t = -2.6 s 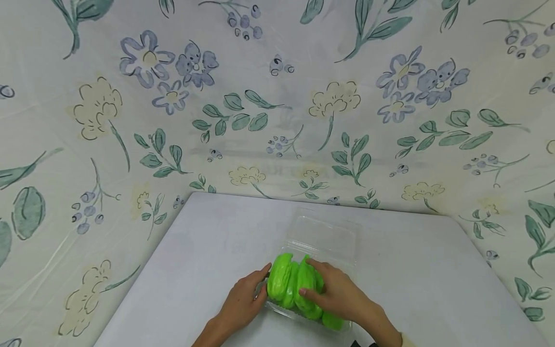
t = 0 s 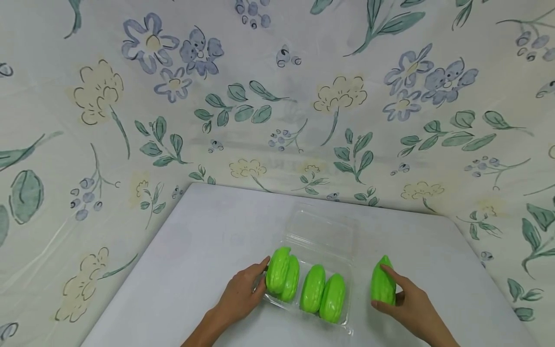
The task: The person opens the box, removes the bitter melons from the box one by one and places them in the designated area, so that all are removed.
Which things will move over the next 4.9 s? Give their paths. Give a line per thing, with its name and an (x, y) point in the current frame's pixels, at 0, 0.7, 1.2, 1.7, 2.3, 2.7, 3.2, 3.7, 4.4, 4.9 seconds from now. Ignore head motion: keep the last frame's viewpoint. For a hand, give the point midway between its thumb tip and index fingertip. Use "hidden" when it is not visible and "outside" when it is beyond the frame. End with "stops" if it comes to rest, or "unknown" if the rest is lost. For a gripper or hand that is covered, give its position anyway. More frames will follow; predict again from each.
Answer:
green bitter melon: (383, 283) (378, 295) (378, 297) (384, 300) stops
green bitter melon: (277, 270) (277, 270) (277, 270) (277, 270) (277, 270) (277, 270) (277, 270) (278, 271) (281, 271) (290, 271)
right hand: (371, 286) (363, 298) (368, 294) (357, 265) (320, 248) (295, 253) (279, 253) (268, 262) (275, 264) (291, 262)

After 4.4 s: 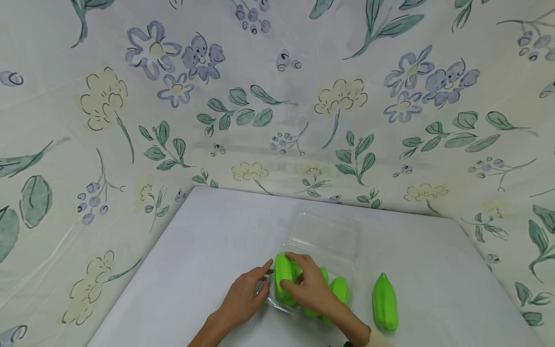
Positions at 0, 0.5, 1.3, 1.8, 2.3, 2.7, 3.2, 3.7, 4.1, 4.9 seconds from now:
green bitter melon: (284, 274) (292, 274) (323, 272) (358, 272) (405, 278) (418, 291) (407, 298) (408, 299) stops
right hand: (277, 267) (293, 265) (326, 266) (363, 269) (413, 278) (426, 295) (409, 302) (413, 298) (415, 285) (327, 257)

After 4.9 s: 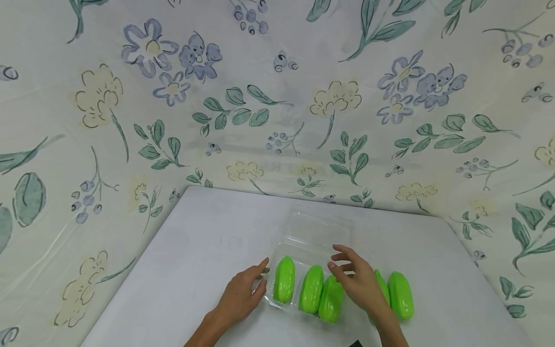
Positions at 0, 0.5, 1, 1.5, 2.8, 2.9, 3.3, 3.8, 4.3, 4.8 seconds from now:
green bitter melon: (284, 280) (284, 280) (281, 278) (279, 277) (336, 256) (344, 256) (378, 256) (424, 268) (435, 290) (424, 294)
right hand: (323, 255) (288, 261) (272, 268) (270, 271) (327, 252) (336, 251) (371, 252) (419, 261) (431, 284) (420, 287)

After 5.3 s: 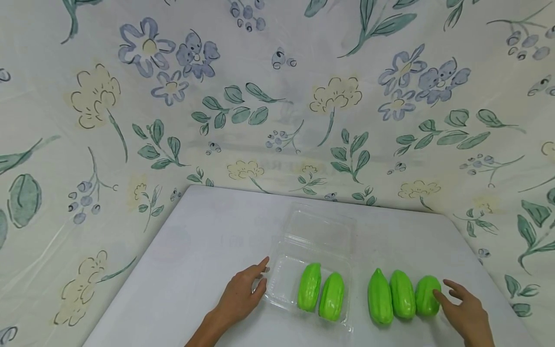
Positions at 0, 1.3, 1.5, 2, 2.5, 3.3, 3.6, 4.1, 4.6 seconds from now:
green bitter melon: (309, 286) (309, 286) (309, 286) (309, 286) (309, 286) (303, 290) (306, 287) (321, 276) (359, 273)
right hand: (435, 287) (372, 251) (354, 254) (315, 259) (298, 263) (290, 276) (292, 271) (309, 262) (348, 257)

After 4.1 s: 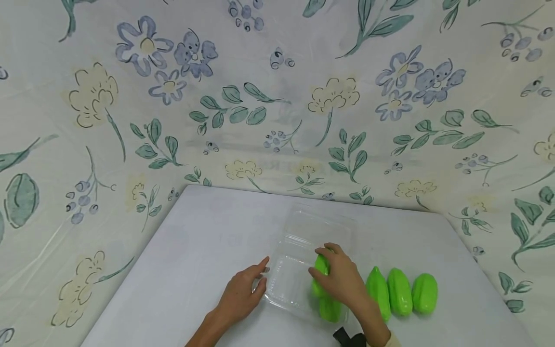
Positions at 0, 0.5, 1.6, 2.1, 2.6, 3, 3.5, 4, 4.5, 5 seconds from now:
green bitter melon: (321, 275) (357, 271) (447, 300) (438, 313) stops
right hand: (307, 261) (346, 256) (433, 282) (426, 295) (425, 295) (425, 288) (407, 271) (375, 258) (335, 263) (312, 273)

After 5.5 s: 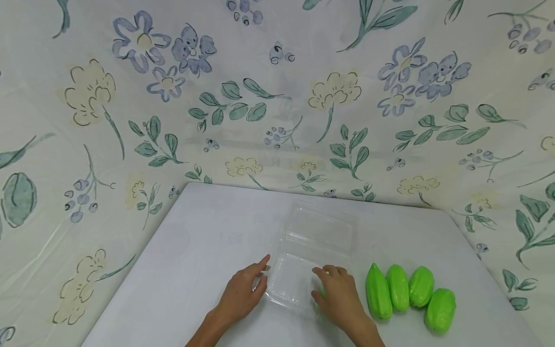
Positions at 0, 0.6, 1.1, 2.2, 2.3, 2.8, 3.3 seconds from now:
green bitter melon: hidden hidden (321, 286) (368, 269) (378, 268) (426, 281) (475, 308)
right hand: (307, 283) (310, 284) (313, 283) (355, 262) (366, 262) (417, 269) (464, 288)

